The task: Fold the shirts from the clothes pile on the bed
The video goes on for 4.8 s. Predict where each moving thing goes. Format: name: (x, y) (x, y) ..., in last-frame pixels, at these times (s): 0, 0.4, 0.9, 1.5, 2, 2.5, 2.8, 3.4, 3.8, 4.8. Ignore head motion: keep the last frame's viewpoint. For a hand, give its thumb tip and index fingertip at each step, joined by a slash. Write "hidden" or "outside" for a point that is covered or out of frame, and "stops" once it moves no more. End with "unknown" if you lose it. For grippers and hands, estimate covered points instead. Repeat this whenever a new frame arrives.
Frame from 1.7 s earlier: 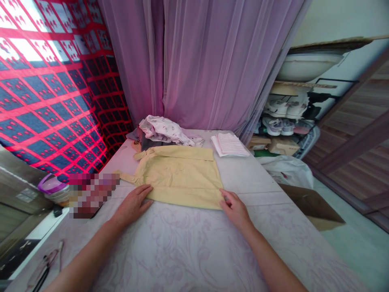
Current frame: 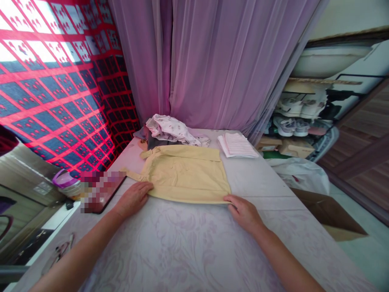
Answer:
yellow sleeveless shirt: (185, 174) (185, 167) (186, 168) (185, 167) (185, 167) (186, 167) (191, 184) (192, 189) stops
left hand: (146, 196)/(154, 189) (150, 177)/(149, 180) (153, 174)/(150, 171) (178, 187)/(178, 177) (169, 187)/(169, 178) (154, 185)/(159, 184) (155, 202)/(157, 204) (164, 163)/(161, 160) (168, 160)/(165, 158) (162, 164)/(158, 162)
right hand: (230, 204)/(223, 201) (227, 180)/(226, 182) (224, 180)/(226, 175) (200, 188)/(201, 178) (223, 189)/(216, 183) (227, 189)/(221, 189) (242, 209)/(234, 212) (226, 165)/(226, 165) (225, 163)/(225, 158) (215, 164)/(214, 160)

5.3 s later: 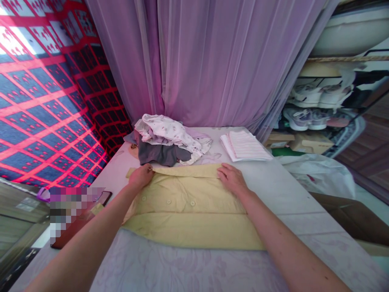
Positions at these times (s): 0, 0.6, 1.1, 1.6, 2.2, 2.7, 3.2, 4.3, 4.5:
left hand: (153, 171)/(152, 170) (151, 173)/(159, 168) (159, 170)/(155, 172) (149, 182)/(150, 182) (144, 199)/(150, 200) (151, 183)/(152, 178) (153, 185)/(152, 184) (168, 199)/(170, 190) (151, 218)/(152, 217)
right hand: (219, 173)/(217, 170) (227, 168)/(225, 161) (220, 168)/(218, 162) (237, 178)/(230, 177) (242, 199)/(234, 199) (236, 182)/(236, 179) (235, 183)/(235, 181) (231, 193)/(227, 185) (242, 208)/(239, 208)

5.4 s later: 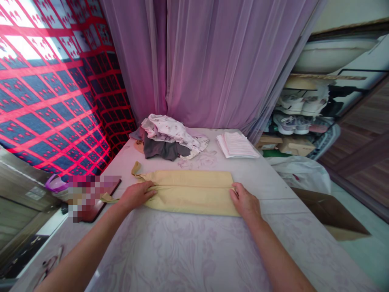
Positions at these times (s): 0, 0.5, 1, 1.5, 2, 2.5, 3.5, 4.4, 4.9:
left hand: (155, 192)/(154, 189) (162, 189)/(161, 183) (173, 194)/(170, 180) (172, 192)/(171, 180) (195, 188)/(191, 178) (174, 184)/(169, 174) (129, 175)/(132, 177) (160, 181)/(156, 173) (149, 181)/(139, 174)
right hand: (232, 191)/(232, 186) (233, 191)/(233, 187) (235, 188)/(234, 182) (191, 193)/(191, 181) (216, 190)/(216, 180) unknown

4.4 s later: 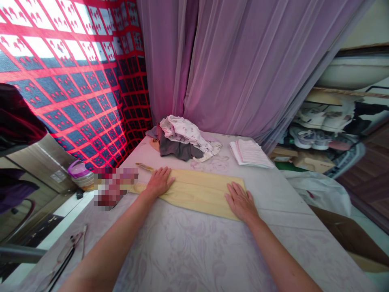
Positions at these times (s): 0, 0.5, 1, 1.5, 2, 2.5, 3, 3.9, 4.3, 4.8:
left hand: (174, 178)/(170, 170) (163, 177)/(154, 169) (152, 177)/(151, 172) (168, 182)/(164, 173) (175, 197)/(178, 190) (176, 201)/(180, 197) (173, 197)/(177, 196) (172, 197)/(176, 197) (172, 197)/(176, 197) (162, 191)/(164, 191)

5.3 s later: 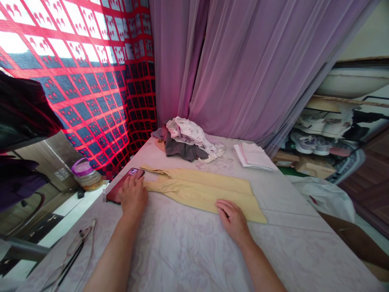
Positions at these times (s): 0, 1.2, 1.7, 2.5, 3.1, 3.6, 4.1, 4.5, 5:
left hand: (145, 187)/(145, 180) (150, 176)/(130, 167) (152, 182)/(151, 173) (159, 184)/(158, 182) (163, 176)/(166, 172) (155, 169)/(157, 167) (148, 165)/(151, 163) (166, 166)/(167, 161) (179, 189)/(177, 178)

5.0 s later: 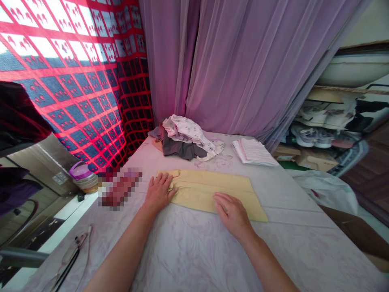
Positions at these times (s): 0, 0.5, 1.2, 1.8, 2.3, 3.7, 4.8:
yellow sleeveless shirt: (208, 192) (206, 193) (205, 194) (208, 195) (208, 194) (208, 194) (220, 193)
left hand: (177, 190)/(175, 179) (170, 185)/(166, 171) (143, 177)/(143, 171) (167, 190)/(170, 180) (161, 183)/(160, 174) (160, 175)/(157, 173) (188, 174)/(186, 163)
right hand: (217, 203)/(210, 197) (169, 179)/(168, 174) (171, 189)/(171, 178) (171, 189)/(172, 179) (170, 191)/(172, 179) (171, 190)/(172, 179) (192, 176)/(189, 165)

